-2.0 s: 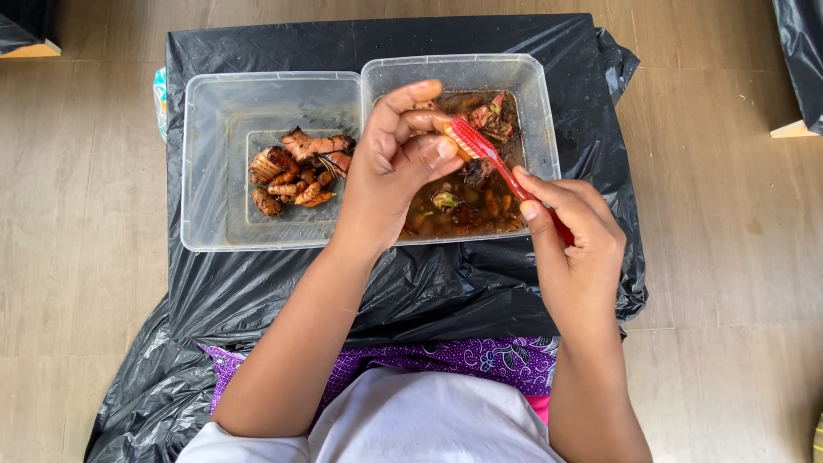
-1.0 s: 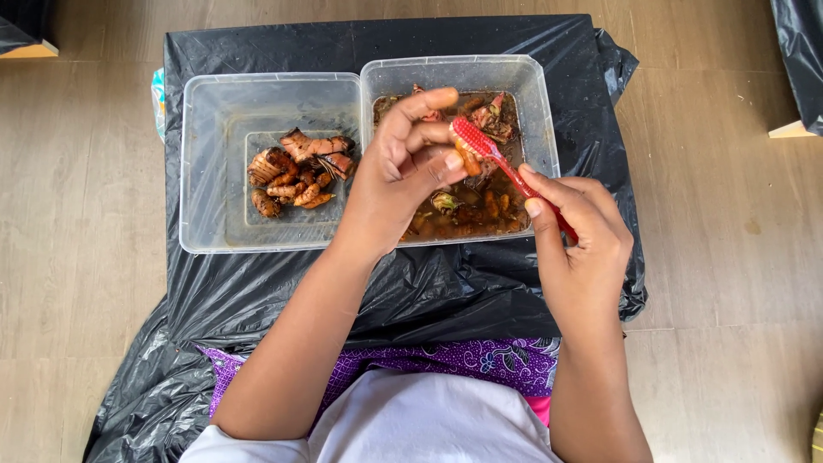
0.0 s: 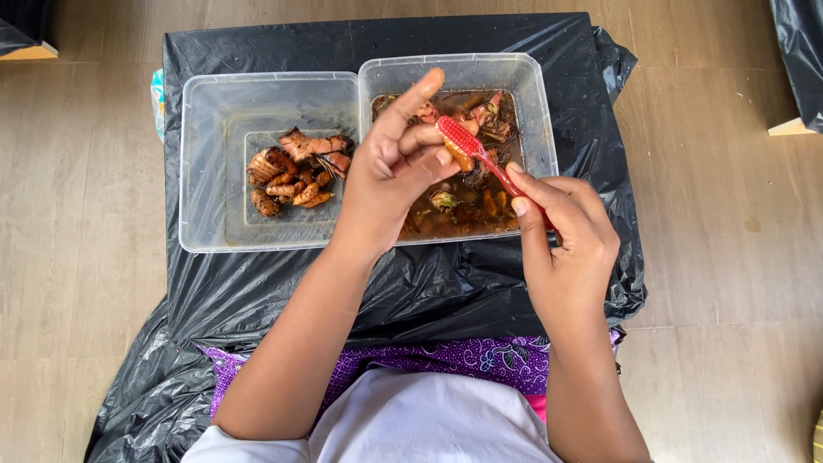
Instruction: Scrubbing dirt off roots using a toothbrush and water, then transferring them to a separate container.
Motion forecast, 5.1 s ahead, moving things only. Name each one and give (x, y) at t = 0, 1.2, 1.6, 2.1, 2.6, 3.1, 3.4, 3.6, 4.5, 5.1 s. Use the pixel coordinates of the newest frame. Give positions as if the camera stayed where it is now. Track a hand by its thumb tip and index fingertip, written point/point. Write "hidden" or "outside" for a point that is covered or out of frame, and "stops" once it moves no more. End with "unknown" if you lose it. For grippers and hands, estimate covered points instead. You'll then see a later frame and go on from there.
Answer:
red toothbrush: (496, 172) (509, 181) (509, 182) (508, 182) (505, 181) (501, 179) (495, 168) (497, 163) (515, 170) (518, 173)
slender orange turmeric root: (458, 154) (440, 133) (434, 126) (433, 131) (430, 124) (428, 126) (450, 152) (454, 156) (458, 149) (444, 141)
left hand: (450, 161)/(433, 80) (442, 146)/(413, 72) (433, 140)/(396, 65) (433, 146)/(380, 61) (428, 141)/(374, 56) (425, 144)/(363, 54) (439, 157)/(398, 65) (451, 165)/(418, 72) (458, 173)/(407, 63) (438, 147)/(409, 64)
right hand: (519, 202)/(518, 171) (524, 208)/(526, 178) (526, 208)/(525, 178) (526, 210)/(526, 179) (523, 208)/(523, 177) (519, 207)/(520, 175) (517, 199)/(516, 168) (521, 195)/(518, 164) (538, 199)/(537, 169) (538, 203)/(539, 172)

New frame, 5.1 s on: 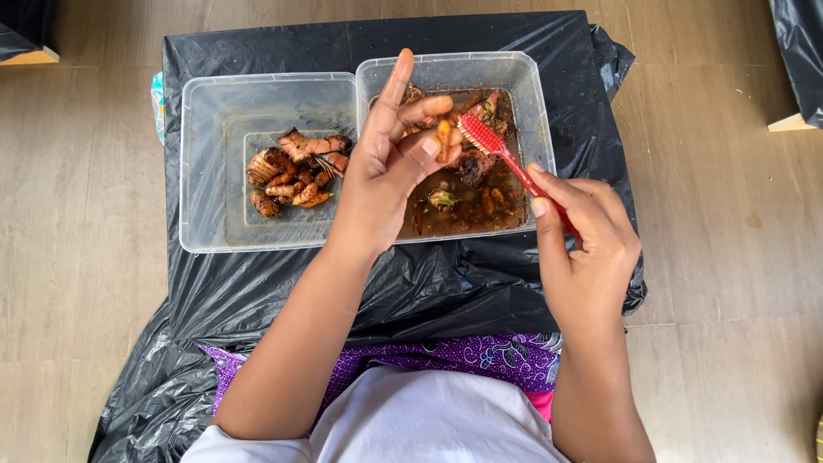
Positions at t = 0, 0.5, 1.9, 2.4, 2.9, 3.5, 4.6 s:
red toothbrush: (518, 171) (497, 172) (495, 149) (491, 126) (487, 112) (484, 113) (484, 118)
slender orange turmeric root: (444, 139) (447, 153) hidden (432, 126) hidden hidden hidden
left hand: (438, 146)/(409, 62) (437, 146)/(436, 87) (427, 166)/(453, 136) (426, 137)/(436, 100) (422, 135)/(436, 107) (430, 136)/(443, 117) (425, 142)/(434, 122)
right hand: (538, 202)/(539, 171) (522, 202)/(521, 174) (514, 165)/(501, 150) (518, 154)/(505, 120) (518, 143)/(505, 108) (518, 145)/(504, 111) (516, 150)/(503, 117)

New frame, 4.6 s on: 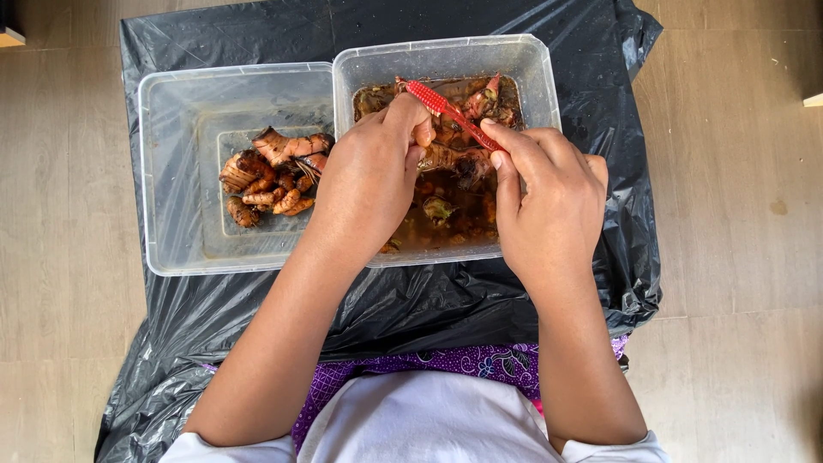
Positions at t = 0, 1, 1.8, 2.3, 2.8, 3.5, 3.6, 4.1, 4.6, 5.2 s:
red toothbrush: (471, 127) (470, 121) (453, 150) (454, 142) (487, 124) (492, 122) (489, 122) (488, 123) (481, 129) (479, 129)
slender orange turmeric root: hidden (273, 122) (275, 161) (276, 183) stops
left hand: (407, 153)/(415, 134) (257, 118)/(234, 102) (295, 185)/(308, 166) (440, 216)/(435, 194) (430, 165)/(444, 151) (467, 221)/(448, 232) (484, 221)/(453, 232) (477, 214)/(473, 197) (482, 198)/(469, 204) (411, 232)/(458, 204)
right hand: (506, 161)/(491, 126) (498, 153)/(488, 117) (484, 175)/(472, 144) (486, 168)/(467, 145) (523, 158)/(504, 130) (521, 151)/(507, 123) (519, 150)/(505, 122) (515, 152)/(502, 123) (509, 157)/(495, 132) (509, 157)/(492, 133)

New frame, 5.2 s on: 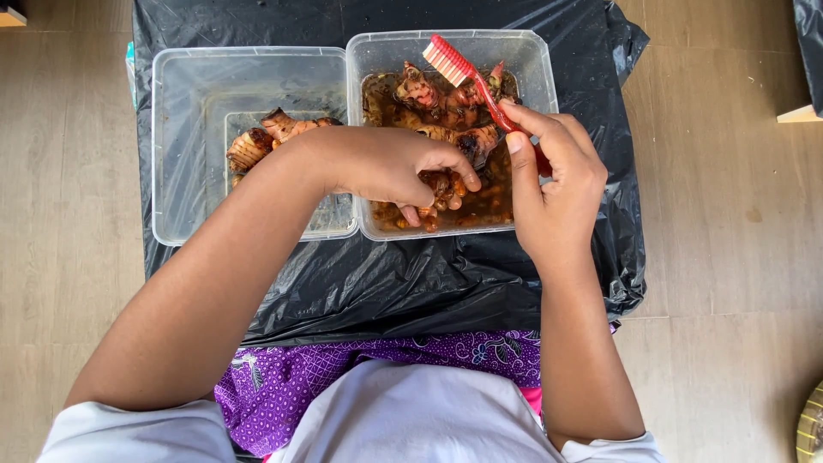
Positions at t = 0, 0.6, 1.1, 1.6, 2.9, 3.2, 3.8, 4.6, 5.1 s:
red toothbrush: (490, 103) (490, 105) (490, 105) (491, 106) (497, 111) (505, 104) (499, 106) (515, 98) (517, 94)
short stubby turmeric root: hidden hidden hidden hidden (459, 105) hidden hidden hidden (443, 74)
left hand: (417, 207)/(463, 184) (420, 202)/(458, 173) (430, 231)/(423, 218) (431, 215)/(434, 207) (443, 111)/(448, 79) (447, 192)/(455, 187) (424, 194)/(430, 198) (452, 156)/(474, 146) (430, 85)/(447, 51)
right hand: (519, 133)/(503, 108) (518, 131)/(503, 107) (519, 133)/(504, 109) (521, 131)/(504, 105) (522, 144)/(520, 113) (532, 131)/(521, 101) (527, 129)/(513, 103) (542, 126)/(526, 97) (538, 142)/(539, 105)

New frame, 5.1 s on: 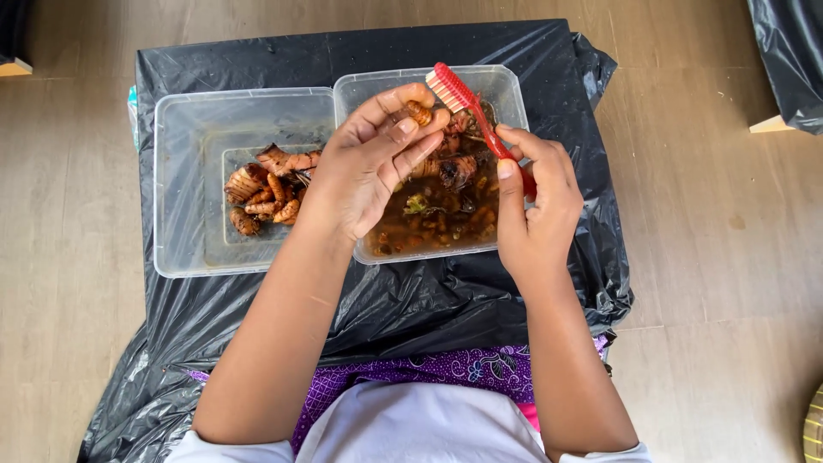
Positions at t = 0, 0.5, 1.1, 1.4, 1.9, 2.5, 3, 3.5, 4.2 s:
red toothbrush: (484, 126) (474, 141) (435, 165) (485, 113) (470, 92) (457, 97) (460, 102) (473, 109) (467, 142)
short stubby turmeric root: (418, 113) (416, 118) (402, 119) (396, 119) (381, 113) (382, 115) (385, 116) (399, 114) (415, 100)
left hand: (407, 122)/(420, 94) (401, 125)/(415, 90) (418, 140)/(422, 120) (380, 126)/(372, 93) (369, 122)/(350, 84) (368, 126)/(353, 86) (371, 124)/(356, 84) (385, 123)/(381, 85) (414, 117)/(401, 65)
right hand: (506, 166)/(503, 134) (486, 178)/(487, 143) (440, 175)/(435, 172) (496, 136)/(490, 136) (503, 117)/(495, 111) (495, 113)/(482, 106) (505, 115)/(489, 92) (496, 134)/(477, 123) (479, 156)/(476, 142)

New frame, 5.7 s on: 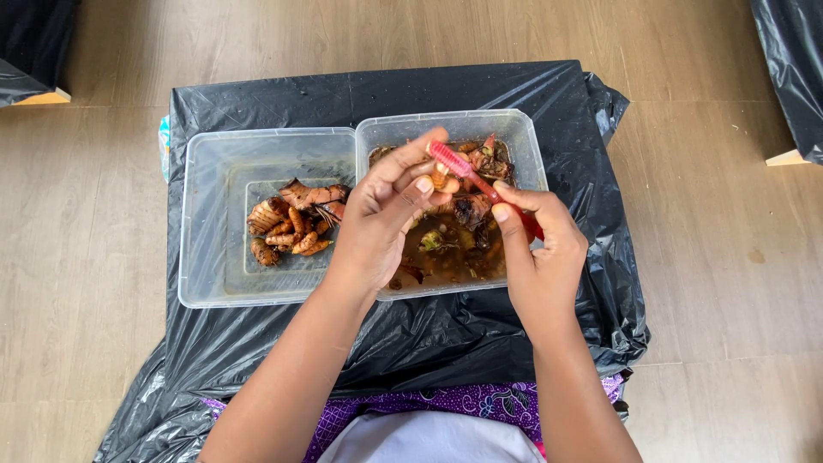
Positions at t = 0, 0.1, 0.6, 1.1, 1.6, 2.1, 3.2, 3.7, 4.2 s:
red toothbrush: (486, 189) (489, 186) (486, 186) (502, 175) (493, 177) (490, 179) (482, 188) stops
short stubby turmeric root: (438, 179) (437, 178) (436, 171) (427, 165) hidden hidden (439, 169) stops
left hand: (430, 183)/(433, 131) (427, 181)/(433, 135) (431, 188)/(434, 146) (425, 174)/(440, 140) (416, 219)/(424, 223) (436, 209)/(454, 185) (433, 184)/(433, 154) (439, 186)/(431, 159) (433, 182)/(433, 153)
right hand: (500, 204)/(498, 192) (502, 202)/(501, 189) (500, 202)/(499, 188) (512, 194)/(513, 177) (506, 192)/(504, 172) (507, 195)/(498, 174) (493, 204)/(496, 196) (495, 202)/(500, 193) (498, 201)/(504, 192)

